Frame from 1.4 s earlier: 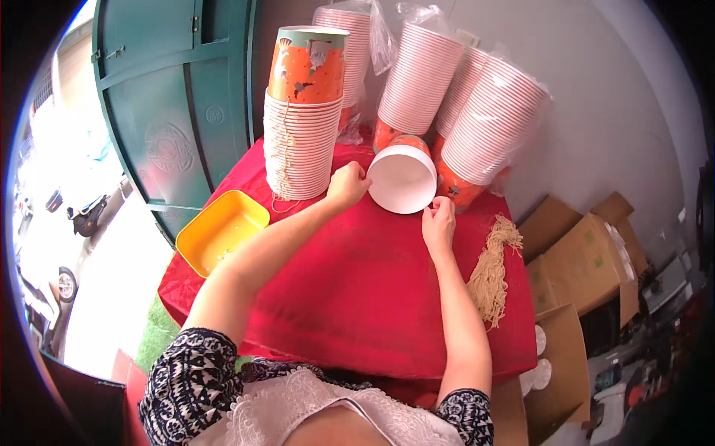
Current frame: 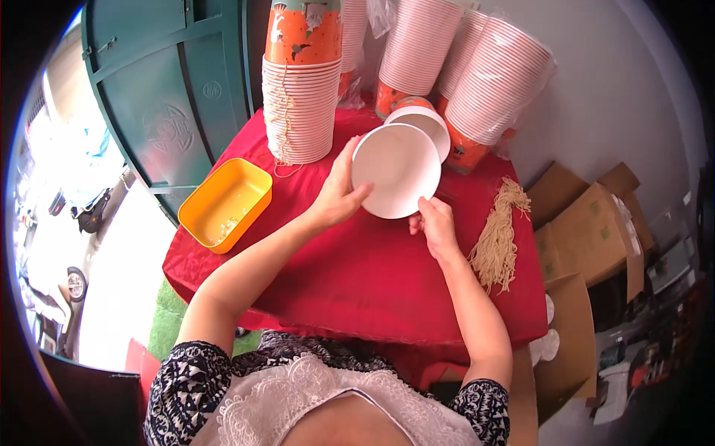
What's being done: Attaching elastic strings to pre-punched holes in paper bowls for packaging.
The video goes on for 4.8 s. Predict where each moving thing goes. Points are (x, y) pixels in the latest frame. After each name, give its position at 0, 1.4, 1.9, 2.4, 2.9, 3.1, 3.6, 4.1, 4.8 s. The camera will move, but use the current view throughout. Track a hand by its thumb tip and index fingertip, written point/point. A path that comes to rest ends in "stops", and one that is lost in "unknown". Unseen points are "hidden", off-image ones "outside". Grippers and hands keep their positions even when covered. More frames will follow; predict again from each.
orange patterned paper bowl: (395, 171) (347, 186) (347, 186) (347, 186) (347, 186) (347, 186) (347, 186) (347, 186) (346, 162)
single beige elastic string: hidden (457, 256) (444, 254) (436, 259) (445, 256) (442, 258) (439, 257) (434, 260) (444, 251)
left hand: (368, 184)/(355, 138) (292, 208)/(300, 188) (344, 255)/(348, 246) (366, 256)/(358, 262) (329, 209)/(325, 215) (321, 181)/(319, 189) (345, 173)/(344, 170) (369, 205)/(368, 210) (379, 216)/(364, 211)
right hand: (420, 196)/(412, 209) (462, 258)/(462, 258) (389, 266)/(393, 267) (376, 266)/(379, 265) (395, 219)/(398, 225) (392, 217)/(396, 222) (389, 212)/(391, 219) (383, 210)/(387, 215) (381, 213)/(386, 212)

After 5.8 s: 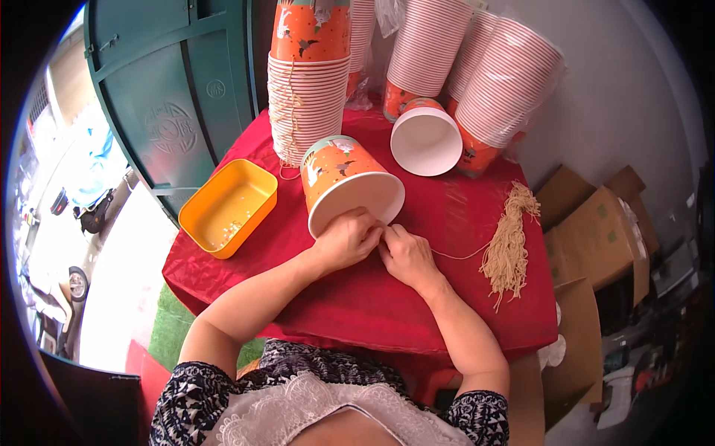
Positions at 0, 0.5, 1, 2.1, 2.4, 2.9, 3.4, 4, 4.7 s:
single beige elastic string: (442, 255) (443, 255) (447, 255) (396, 251) (394, 251) (392, 250) (449, 256) (442, 254) (434, 250)
left hand: (376, 233)/(375, 228) (374, 217)/(378, 216) (354, 205)/(371, 210) (342, 190)/(371, 197) (341, 189)/(369, 199) (342, 191)/(373, 201) (342, 190)/(372, 202) (347, 195)/(373, 203) (346, 194)/(376, 203)
right hand: (381, 241)/(380, 227) (384, 241)/(381, 221) (395, 234)/(392, 223) (408, 234)/(400, 224) (407, 242)/(396, 232) (404, 242)/(393, 232) (400, 245)/(389, 237) (392, 251)/(380, 244) (382, 258)/(370, 248)

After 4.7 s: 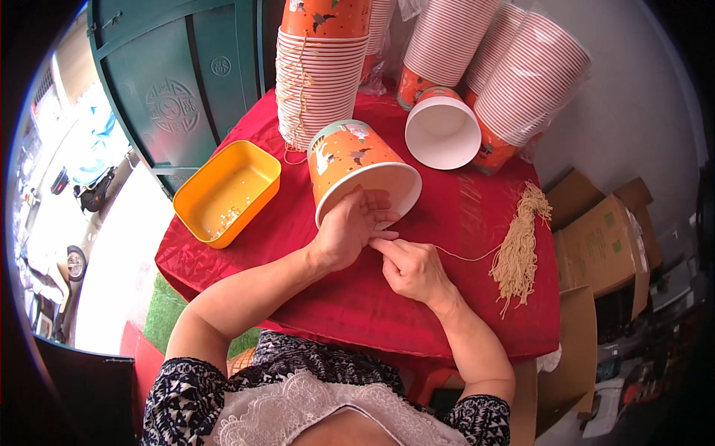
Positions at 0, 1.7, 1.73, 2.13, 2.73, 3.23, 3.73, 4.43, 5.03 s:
single beige elastic string: (446, 251) (454, 255) (454, 255) (447, 253) (462, 258) stops
left hand: (356, 184)/(388, 196) (362, 187)/(392, 196) (361, 187)/(392, 196) (362, 190)/(394, 198) (362, 188)/(397, 198) (361, 187)/(395, 198) (361, 188)/(397, 198) (374, 212)/(392, 198) (385, 214)/(392, 199)
right hand: (390, 255)/(378, 243) (399, 241)/(393, 228) (399, 241)/(393, 228) (389, 248)/(380, 232) (414, 230)/(412, 214) (410, 233)/(408, 216) (403, 237)/(398, 219) stops

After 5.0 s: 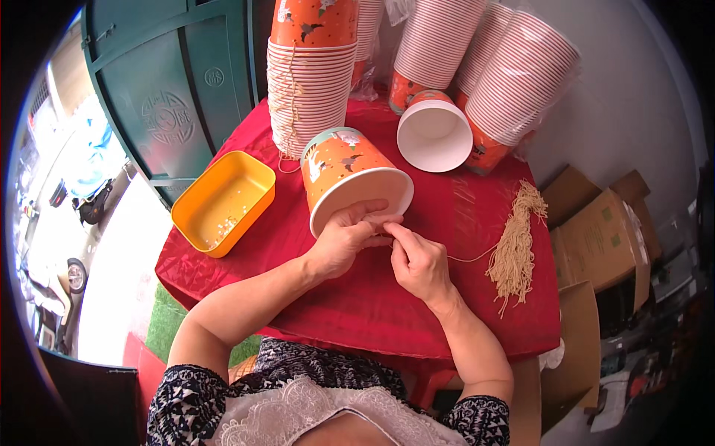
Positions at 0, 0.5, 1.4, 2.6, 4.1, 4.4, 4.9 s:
orange patterned paper bowl: (354, 177) (354, 177) (354, 177) (340, 186) (364, 209) stops
single beige elastic string: (454, 258) (454, 258) (403, 253) (446, 255) (485, 248) (420, 231) (426, 203)
left hand: (379, 219)/(386, 203) (376, 217)/(385, 200) (366, 208)/(377, 195) (363, 235)/(362, 229) (421, 209)/(411, 220) (416, 216)/(414, 220) (420, 227)/(419, 228)
right hand: (400, 240)/(392, 223) (403, 238)/(396, 224) (418, 229)/(413, 217) (389, 219)/(391, 231) (411, 236)/(411, 237) (433, 226)/(436, 236) (431, 198)/(429, 208)

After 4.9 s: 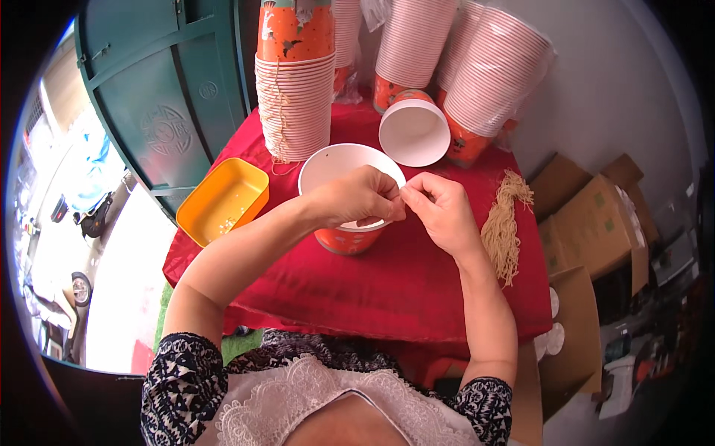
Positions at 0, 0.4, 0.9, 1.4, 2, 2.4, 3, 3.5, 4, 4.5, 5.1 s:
orange patterned paper bowl: (350, 203) (350, 202) (351, 201) (349, 201) (345, 180) (344, 178) (346, 192) (344, 190) (329, 146) (330, 176) (330, 177)
single beige elastic string: (402, 194) (405, 200) (402, 196) (401, 198) (396, 199) (395, 199) (397, 197) (384, 208) (428, 238) stops
left hand: (398, 216)/(397, 217) (395, 211)/(392, 213) (397, 205)/(391, 209) (392, 211)/(390, 208) (385, 202)/(381, 194) (387, 203)/(384, 196) (378, 190)/(376, 195) (373, 196)/(368, 194) (358, 192)/(350, 184) (351, 218)/(345, 219) (356, 211)/(357, 218)
right hand: (405, 189)/(405, 198) (419, 207)/(413, 201) (403, 207)/(406, 206) (406, 202)/(404, 197) (401, 201)/(396, 191) (396, 202)/(387, 203) (400, 215)/(403, 212) (390, 212)/(394, 208) (367, 196)/(369, 189) (367, 226)/(364, 220) (374, 231)/(367, 226)

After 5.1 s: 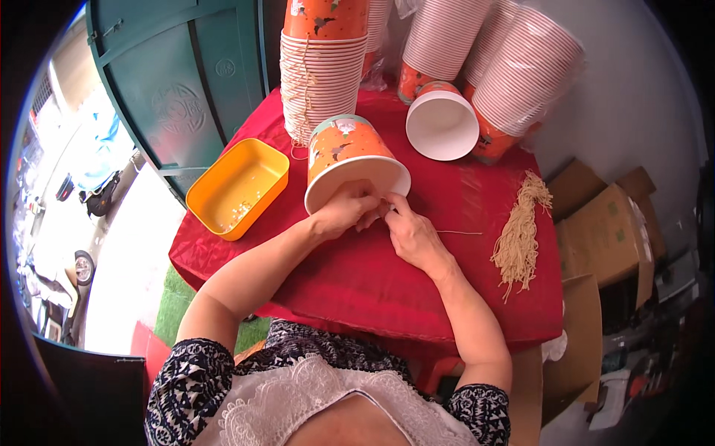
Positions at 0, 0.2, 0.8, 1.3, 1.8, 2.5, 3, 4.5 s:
single beige elastic string: (447, 232) (447, 231) (443, 230) (396, 216) (443, 229) stops
left hand: (379, 201)/(379, 208) (381, 206)/(378, 212) (379, 219)/(380, 216) (383, 211)/(382, 215) (387, 205)/(387, 211) (375, 204)/(387, 205) (377, 215)/(378, 209) (376, 217)/(377, 214)
right hand: (396, 223)/(389, 217) (396, 222)/(393, 218) (389, 215)/(391, 216) (404, 219)/(409, 220) (389, 218)/(394, 209) (394, 209)/(394, 209) (392, 212)/(395, 212) (389, 213)/(388, 213)

